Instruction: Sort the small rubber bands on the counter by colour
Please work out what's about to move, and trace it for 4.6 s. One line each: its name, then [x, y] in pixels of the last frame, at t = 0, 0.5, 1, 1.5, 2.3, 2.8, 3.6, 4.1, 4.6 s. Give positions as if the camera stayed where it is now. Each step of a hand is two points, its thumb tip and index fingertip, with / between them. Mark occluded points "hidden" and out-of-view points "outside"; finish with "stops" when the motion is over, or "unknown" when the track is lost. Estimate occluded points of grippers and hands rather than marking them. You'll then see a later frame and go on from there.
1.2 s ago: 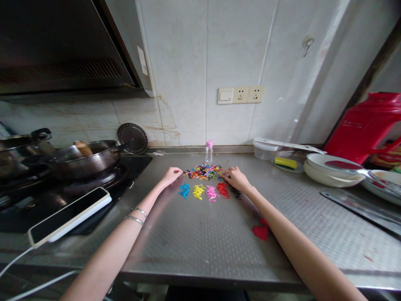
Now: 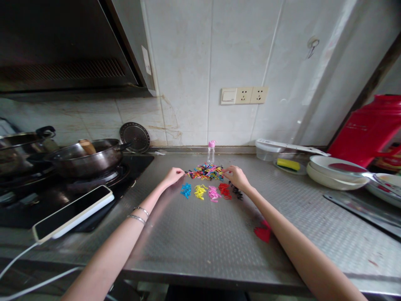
yellow rubber band: [224, 173] [201, 186] hidden hidden hidden hidden hidden hidden hidden
red rubber band: hidden hidden hidden [194, 175] [201, 175] [225, 188] hidden hidden hidden
blue rubber band: hidden hidden hidden hidden hidden hidden [224, 176] [211, 175] [189, 180]
left hand: [184, 173]/[186, 175] [187, 175]/[187, 176] [193, 178]/[194, 179] [193, 177]/[194, 178] [202, 176]/[202, 177] [225, 186]/[226, 188] [187, 170]/[186, 173] [185, 172]/[185, 175] [185, 174]/[185, 176]
right hand: [223, 174]/[222, 174] [202, 189]/[202, 188] [214, 176]/[213, 177] [222, 173]/[219, 175] [227, 173]/[223, 173] [229, 172]/[226, 173] [224, 180]/[224, 180] [211, 178]/[209, 178] [191, 183]/[186, 182]

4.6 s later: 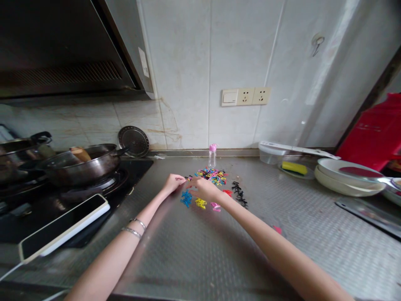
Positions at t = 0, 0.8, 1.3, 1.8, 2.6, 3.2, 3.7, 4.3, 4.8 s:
red rubber band: [186, 180] [189, 173] [225, 190] hidden hidden hidden hidden hidden hidden
left hand: [186, 180]/[186, 182] [188, 172]/[189, 173] [226, 191]/[226, 192] [212, 178]/[213, 179] [187, 173]/[188, 175] [187, 174]/[188, 176] [187, 174]/[188, 175] [191, 182]/[192, 182] [192, 178]/[191, 181]
right hand: [191, 191]/[187, 190] [234, 174]/[231, 172] [229, 180]/[224, 180] [229, 180]/[226, 181] [230, 180]/[226, 179] [226, 181]/[220, 178] [238, 180]/[234, 179] stops

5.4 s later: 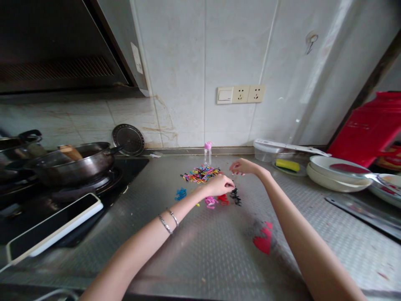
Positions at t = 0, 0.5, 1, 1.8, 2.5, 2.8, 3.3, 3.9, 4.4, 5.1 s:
yellow rubber band: hidden hidden hidden [218, 175] [204, 174] [194, 189] hidden hidden hidden hidden
left hand: [233, 189]/[236, 190] [222, 183]/[223, 175] [179, 171]/[180, 168] [177, 176]/[179, 173] [182, 179]/[184, 178] [183, 178]/[184, 178] [181, 175]/[183, 175] [192, 184]/[193, 186] [184, 174]/[184, 177] [183, 182]/[183, 184]
right hand: [234, 171]/[230, 172] [234, 167]/[230, 167] [223, 175]/[219, 174] [222, 177]/[218, 177] [206, 181]/[201, 179] [200, 192]/[192, 193] [212, 179]/[208, 179] [217, 181]/[213, 180] [218, 181]/[213, 182] [205, 185]/[198, 185]

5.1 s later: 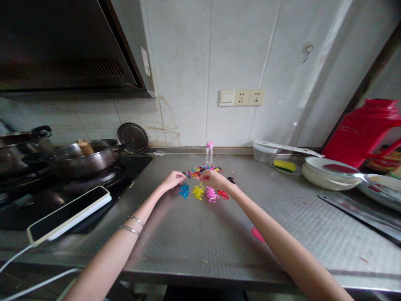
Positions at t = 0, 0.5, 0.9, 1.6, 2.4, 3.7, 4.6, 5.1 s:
black rubber band: hidden hidden [183, 173] [184, 170] [234, 185] hidden hidden hidden
left hand: [186, 178]/[186, 180] [183, 178]/[184, 179] [181, 174]/[182, 173] [183, 171]/[184, 172] [233, 187]/[233, 186] [185, 172]/[187, 176] stops
right hand: [206, 181]/[200, 181] [218, 179]/[214, 178] [238, 176]/[234, 174] [241, 177]/[237, 176] [241, 177]/[236, 175] [221, 177]/[217, 172] [205, 174]/[200, 166] [192, 181]/[186, 174]

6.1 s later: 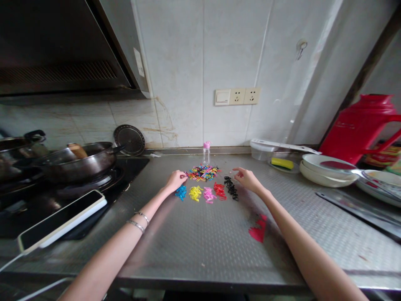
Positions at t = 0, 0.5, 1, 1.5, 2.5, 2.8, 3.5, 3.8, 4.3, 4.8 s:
black rubber band: [187, 176] [189, 173] [230, 182] hidden hidden hidden hidden hidden hidden hidden
left hand: [187, 177]/[187, 178] [188, 174]/[190, 175] [229, 184]/[231, 183] [205, 172]/[207, 171] [181, 170]/[183, 170] stops
right hand: [237, 177]/[233, 171] [237, 176]/[232, 170] [239, 177]/[235, 171] [240, 177]/[236, 173] [231, 189]/[225, 191] [232, 189]/[227, 192] [227, 176]/[222, 175] [219, 177]/[216, 171] [220, 175]/[217, 169] [214, 177]/[208, 172]

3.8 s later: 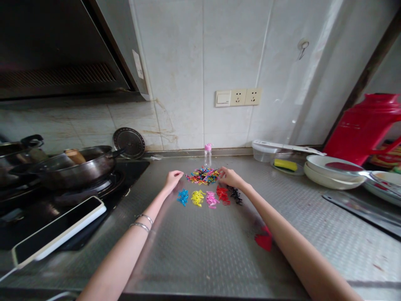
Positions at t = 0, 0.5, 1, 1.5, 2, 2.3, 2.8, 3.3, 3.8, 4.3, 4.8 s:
left hand: [183, 173]/[184, 174] [183, 174]/[184, 175] [184, 174]/[185, 175] [199, 183]/[198, 184] [199, 183]/[200, 184] [199, 183]/[200, 184] [199, 184]/[200, 185] [198, 186]/[198, 187] [197, 187]/[198, 188] [191, 178]/[191, 179] [189, 177]/[190, 178]
right hand: [221, 180]/[218, 174] [223, 178]/[219, 172] [217, 181]/[210, 175] [219, 179]/[213, 175] [223, 176]/[219, 173] [220, 180]/[215, 176] [219, 182]/[212, 177] [218, 180]/[212, 177] [219, 179]/[214, 176] [221, 177]/[216, 173] [210, 178]/[203, 173]

